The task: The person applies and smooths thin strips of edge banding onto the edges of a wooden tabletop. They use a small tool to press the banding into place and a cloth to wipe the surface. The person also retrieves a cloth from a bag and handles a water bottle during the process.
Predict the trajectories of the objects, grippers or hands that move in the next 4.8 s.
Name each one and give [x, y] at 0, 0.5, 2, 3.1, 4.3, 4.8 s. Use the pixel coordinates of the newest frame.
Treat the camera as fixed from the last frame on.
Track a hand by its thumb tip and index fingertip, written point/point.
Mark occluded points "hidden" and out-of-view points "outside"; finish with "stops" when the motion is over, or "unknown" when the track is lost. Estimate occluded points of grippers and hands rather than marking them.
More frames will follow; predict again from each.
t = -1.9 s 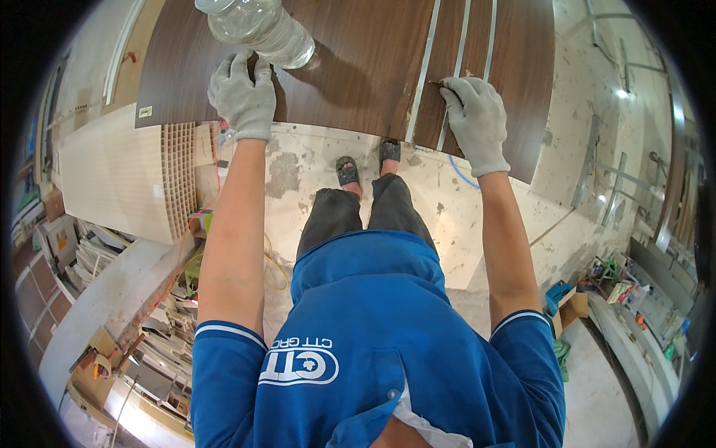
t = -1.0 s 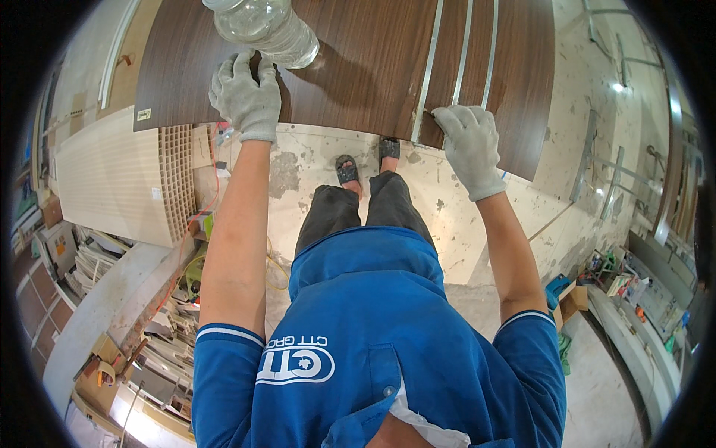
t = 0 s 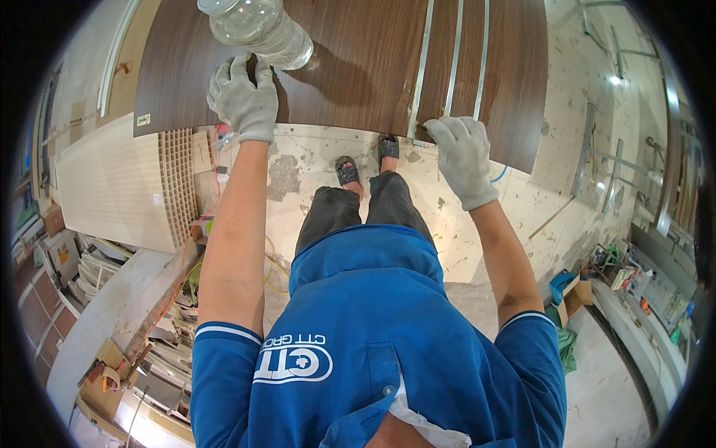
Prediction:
thin metal scraper blade: [422, 124] [425, 117] [422, 128] [418, 140] [418, 143] [417, 168]
left hand: [264, 64]/[241, 54] [264, 61]/[247, 57] [265, 62]/[246, 55] [266, 60]/[248, 56] [268, 63]/[248, 55] [364, 182]/[356, 167]
right hand: [440, 137]/[428, 124] [445, 130]/[435, 117] [439, 140]/[431, 128] [436, 149]/[426, 137] [436, 153]/[424, 142] [425, 143]/[414, 136]

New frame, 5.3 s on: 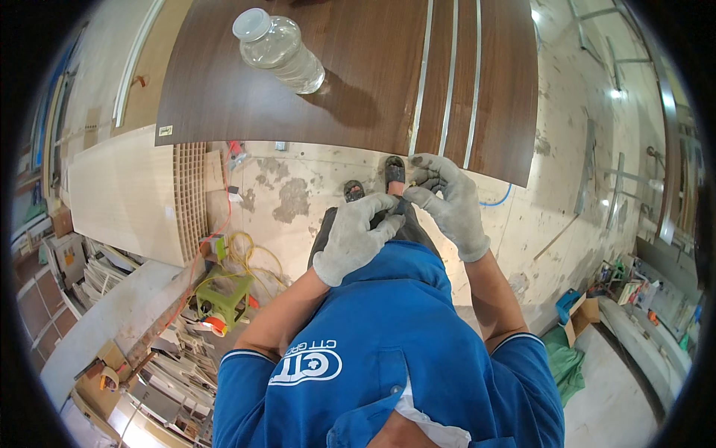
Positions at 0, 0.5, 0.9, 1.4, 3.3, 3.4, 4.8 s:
left hand: [396, 223]/[395, 212] [375, 217]/[386, 203] [383, 203]/[391, 197] [394, 200]/[396, 186] [394, 115]/[403, 109] stops
right hand: [407, 191]/[414, 164] [493, 232]/[510, 204] [509, 213]/[515, 218] [427, 203]/[429, 189] [503, 134]/[509, 133] stops

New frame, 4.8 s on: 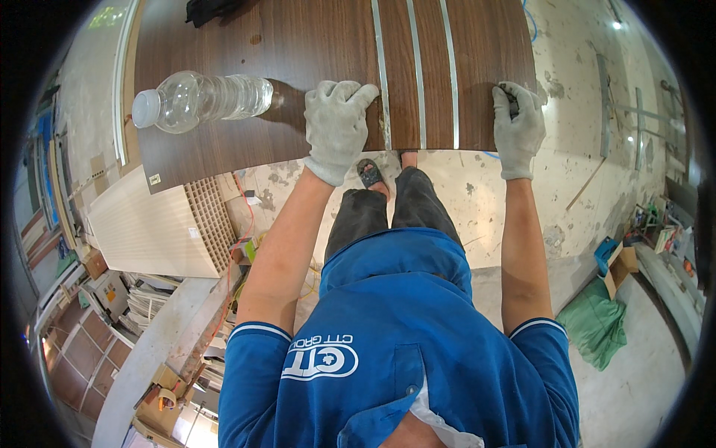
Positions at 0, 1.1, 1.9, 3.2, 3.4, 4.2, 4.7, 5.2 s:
left hand: [359, 102]/[375, 92] [363, 101]/[372, 91] [361, 136]/[375, 123] [364, 140]/[374, 129] [364, 145]/[377, 133] [366, 151]/[372, 134] [366, 151]/[373, 136] [363, 99]/[368, 90]

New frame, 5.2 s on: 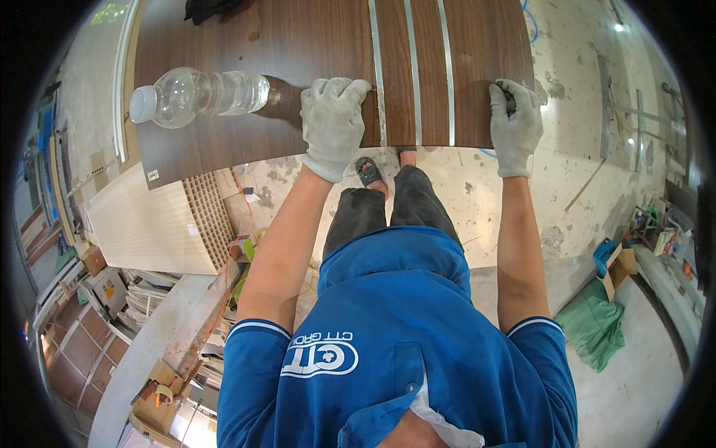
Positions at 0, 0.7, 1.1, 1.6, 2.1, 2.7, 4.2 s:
left hand: [360, 95]/[365, 86] [355, 110]/[370, 98] [361, 139]/[373, 126] [356, 113]/[370, 101] [358, 121]/[368, 110] [354, 115]/[368, 103] [358, 127]/[372, 115]

